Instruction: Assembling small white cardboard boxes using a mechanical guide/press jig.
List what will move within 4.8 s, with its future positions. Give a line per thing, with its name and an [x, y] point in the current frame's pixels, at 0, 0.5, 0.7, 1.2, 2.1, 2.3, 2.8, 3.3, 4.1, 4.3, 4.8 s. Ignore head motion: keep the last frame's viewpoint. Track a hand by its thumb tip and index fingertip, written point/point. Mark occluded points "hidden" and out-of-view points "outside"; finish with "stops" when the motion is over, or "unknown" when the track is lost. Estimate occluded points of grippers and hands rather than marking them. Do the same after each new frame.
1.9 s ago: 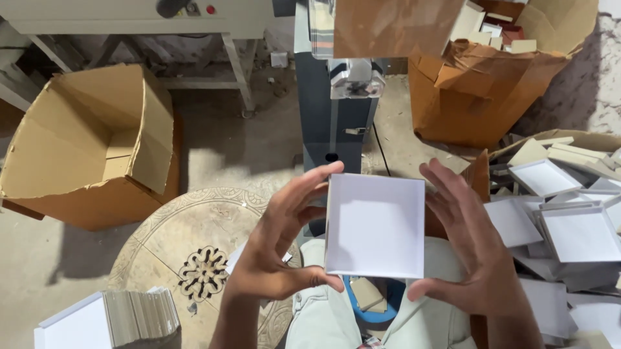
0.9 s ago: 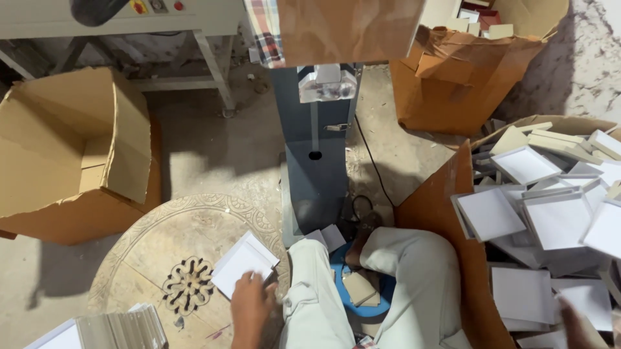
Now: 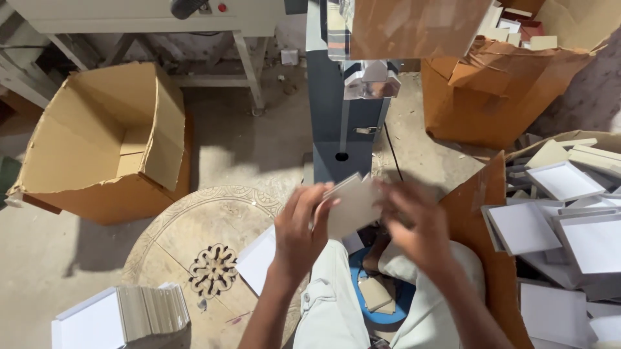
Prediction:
small white cardboard box: [350, 206] [373, 101] [374, 102] [382, 95] [369, 96] [368, 97] [371, 92] [378, 134] [442, 269] [605, 263] hidden
left hand: [334, 196]/[327, 185] [341, 83]/[349, 66] [347, 89]/[352, 73] [335, 100]/[348, 81] [325, 85]/[334, 68] [328, 86]/[336, 69] [324, 92]/[335, 75] [351, 152]/[326, 92] [354, 304]/[334, 219] [317, 266]/[301, 243] [284, 274]/[286, 263]
right hand: [382, 212]/[376, 183] [405, 99]/[405, 78] [408, 96]/[410, 78] [413, 89]/[442, 59] [402, 91]/[405, 68] [400, 92]/[407, 72] [399, 94]/[407, 71] [409, 156]/[414, 137] [471, 342]/[511, 213] [529, 329]/[571, 223] [457, 289]/[474, 260]

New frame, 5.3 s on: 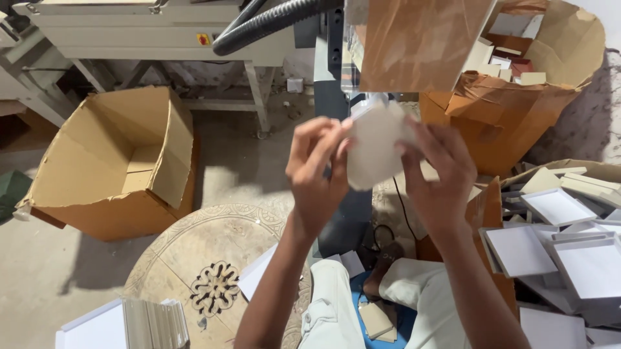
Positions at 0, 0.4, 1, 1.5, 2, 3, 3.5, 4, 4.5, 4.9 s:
small white cardboard box: [375, 145] [378, 122] [380, 124] [395, 133] [371, 129] [381, 151] [409, 228] [606, 254] stops
small white cardboard box: [255, 275] [255, 275] [255, 275] [255, 275] [255, 275] [255, 275] [255, 275] [269, 265] [269, 271] [373, 140]
left hand: [346, 140]/[346, 121] [346, 117]/[353, 101] [338, 117]/[344, 103] [361, 134]/[382, 120] [333, 119]/[342, 104] [349, 167]/[330, 113] [362, 290]/[340, 183] [292, 281]/[282, 273] [293, 275]/[290, 268] [345, 145]/[341, 133]
right hand: [403, 150]/[404, 121] [400, 125]/[405, 108] [400, 126]/[407, 101] [399, 130]/[411, 102] [396, 125]/[404, 102] [402, 176]/[401, 158] [440, 295]/[475, 182] [577, 322]/[572, 300] [418, 277]/[430, 242] [394, 156]/[408, 125]

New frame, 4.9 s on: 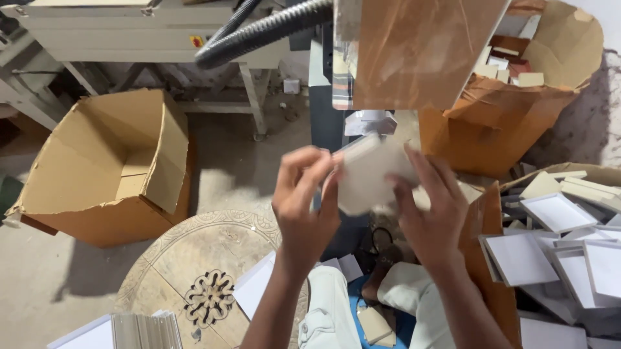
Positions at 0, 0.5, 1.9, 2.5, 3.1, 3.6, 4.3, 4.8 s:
small white cardboard box: [371, 174] [371, 141] [371, 147] [374, 150] [380, 179] [415, 296] [418, 302] [422, 308]
left hand: [340, 172]/[336, 160] [334, 138]/[338, 119] [332, 141]/[339, 122] [330, 144]/[346, 120] [357, 192]/[334, 135] outside/[339, 228] outside/[357, 240] outside/[361, 255]
right hand: [394, 180]/[409, 148] [403, 145]/[408, 125] [400, 144]/[405, 121] [395, 149]/[401, 120] [406, 193]/[409, 172] outside/[460, 220] outside/[484, 246] outside/[482, 260]

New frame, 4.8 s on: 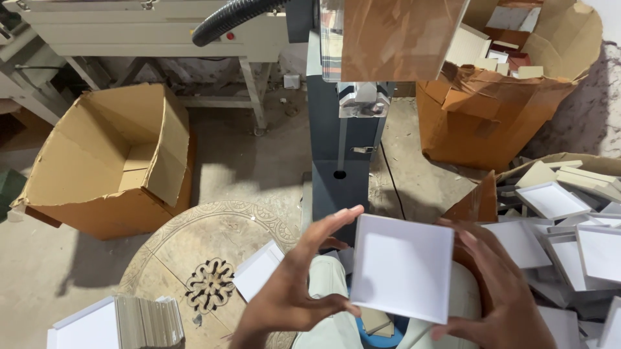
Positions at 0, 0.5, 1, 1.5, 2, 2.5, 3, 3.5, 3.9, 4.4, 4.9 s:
small white cardboard box: [403, 268] [554, 310] stops
small white cardboard box: [258, 270] [266, 270] [261, 277] [366, 130] [362, 122] [358, 119] [376, 112] [361, 118] [356, 118] [363, 120] [368, 225]
left hand: [361, 319]/[344, 216] [275, 294]/[274, 289] [294, 285]/[294, 274] [333, 129]/[334, 107] [330, 127]/[346, 97] [325, 115]/[331, 99] [347, 123]/[363, 113] [327, 112]/[333, 96] [320, 115]/[329, 98] [348, 131]/[319, 92] [341, 273]/[327, 174]
right hand: [429, 328]/[462, 226] [553, 330]/[612, 327] [393, 280]/[401, 245] [389, 137]/[401, 106] [387, 127]/[394, 107] [392, 124]/[392, 96] [391, 129]/[395, 107] [385, 123]/[390, 97] [383, 125]/[386, 94] [395, 135]/[399, 116] [388, 269]/[400, 216]

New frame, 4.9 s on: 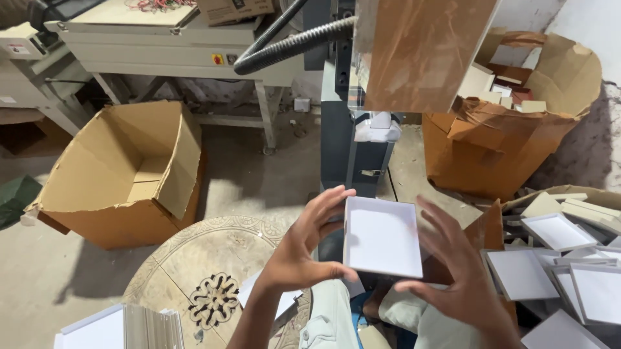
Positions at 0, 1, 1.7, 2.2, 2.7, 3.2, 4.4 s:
small white cardboard box: [383, 238] [558, 263] stops
small white cardboard box: [262, 293] [267, 289] [382, 159] [377, 137] [381, 143] [397, 140] [383, 143]
left hand: [352, 285]/[340, 189] [280, 312]/[279, 306] [351, 155]/[347, 137] [342, 135]/[352, 118] [339, 138]/[351, 122] [351, 142]/[371, 129] [341, 136]/[350, 121]
right hand: [397, 283]/[410, 232] [565, 323]/[605, 296] [398, 172]/[411, 138] [397, 147]/[402, 125] [402, 150]/[403, 126] [398, 149]/[412, 122] [398, 144]/[405, 120]

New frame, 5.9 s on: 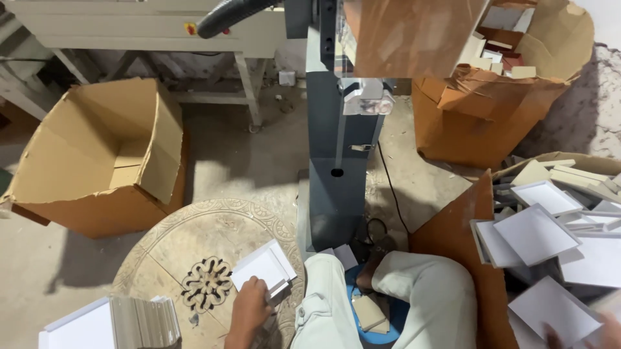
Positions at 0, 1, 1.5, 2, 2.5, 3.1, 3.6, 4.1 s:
small white cardboard box: [260, 270] [364, 121] [387, 113] [365, 120] [361, 118] [384, 115] [361, 113] [388, 159]
left hand: [265, 304]/[264, 293] [325, 122]/[337, 99] [345, 122]/[359, 106] [323, 117]/[331, 101] [330, 106]/[336, 91] [339, 118]/[354, 104] [321, 103]/[329, 95] [354, 200]/[334, 119]
right hand: [522, 324]/[535, 309] [393, 122]/[399, 106] [398, 122]/[412, 89] [392, 121]/[400, 99] [387, 116]/[392, 89] [392, 119]/[409, 87] [388, 118]/[396, 94] [406, 196]/[407, 190]

